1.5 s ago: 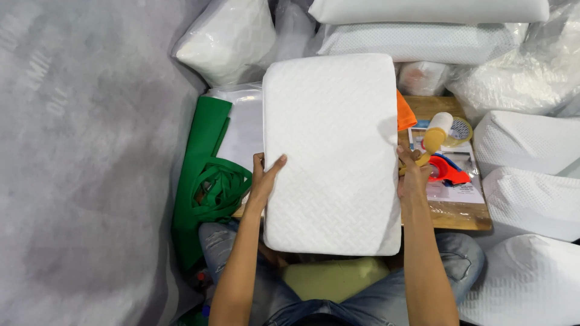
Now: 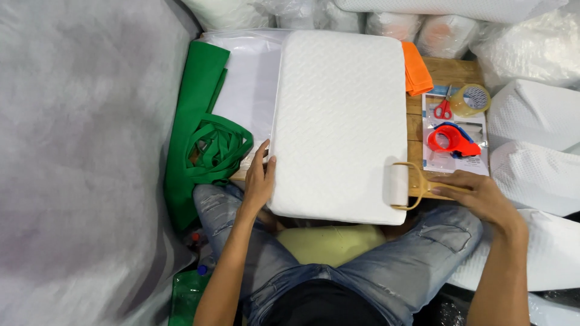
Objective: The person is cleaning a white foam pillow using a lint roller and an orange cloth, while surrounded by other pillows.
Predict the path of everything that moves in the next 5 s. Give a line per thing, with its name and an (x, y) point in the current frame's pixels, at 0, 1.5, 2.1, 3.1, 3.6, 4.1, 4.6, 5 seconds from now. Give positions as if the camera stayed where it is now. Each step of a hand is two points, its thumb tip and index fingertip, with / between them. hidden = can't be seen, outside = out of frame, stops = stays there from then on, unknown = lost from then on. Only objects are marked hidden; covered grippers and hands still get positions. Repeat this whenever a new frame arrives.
lint roller with yellow handle: (412, 187) (322, 106) (406, 101) (391, 62) (330, 46) (415, 40) (297, 51) (292, 132)
left hand: (272, 156)/(268, 139) (305, 161)/(279, 140) (311, 157)/(281, 138) (315, 155)/(279, 137) (313, 155)/(277, 137) (313, 154)/(278, 138) (257, 187)/(268, 182) (262, 173)/(267, 175)
right hand: (431, 192)/(430, 179) (336, 108)/(334, 99) (424, 104)/(427, 94) (403, 60)/(408, 53) (341, 45)/(342, 39) (424, 54)/(434, 46) (293, 70)/(297, 52) (286, 156)/(294, 137)

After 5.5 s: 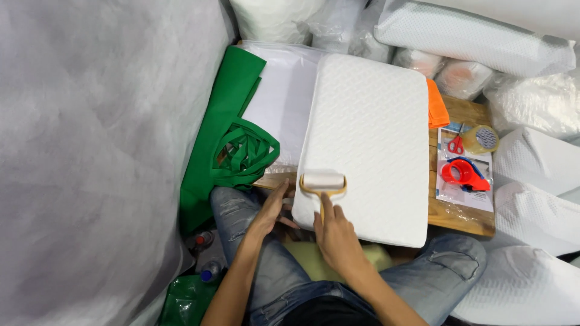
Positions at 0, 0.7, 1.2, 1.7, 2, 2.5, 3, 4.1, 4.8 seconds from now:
white quilted foam pillow: (366, 148) (366, 148) (366, 148) (366, 148) (366, 148) (366, 148) (366, 148) (366, 148) (390, 141)
lint roller with yellow handle: (324, 187) (328, 204) (336, 239) (393, 236) (466, 222) (432, 98) (449, 156) (473, 104) (472, 111)
left hand: (288, 179)/(300, 184) (315, 144)/(303, 152) (314, 144)/(304, 153) (343, 147)/(318, 127) (342, 151)/(329, 126) (384, 167)/(369, 141) (381, 169)/(368, 141) (379, 168)/(366, 140) (341, 139)/(316, 123)
right hand: (314, 215)/(321, 193) (313, 238)/(323, 212) (321, 274)/(326, 243) (389, 259)/(382, 241) (464, 240)/(459, 225) (413, 113)/(420, 101) (428, 177)/(433, 164) (437, 114)/(451, 111) (440, 154)/(452, 132)

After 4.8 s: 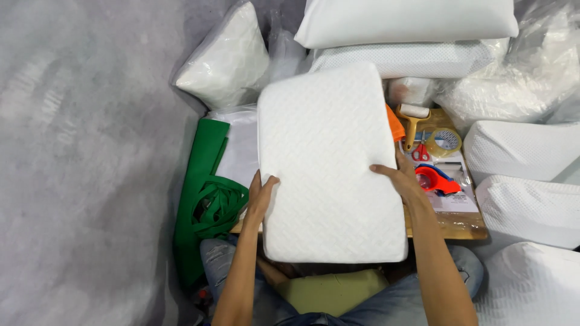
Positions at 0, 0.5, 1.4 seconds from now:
white quilted foam pillow: (330, 168) (337, 166) (389, 246)
left hand: (282, 176)/(266, 166) (266, 167)/(264, 154) (341, 285)/(329, 271)
right hand: (369, 170)/(382, 147) (409, 143)/(402, 134) (423, 225)/(422, 176)

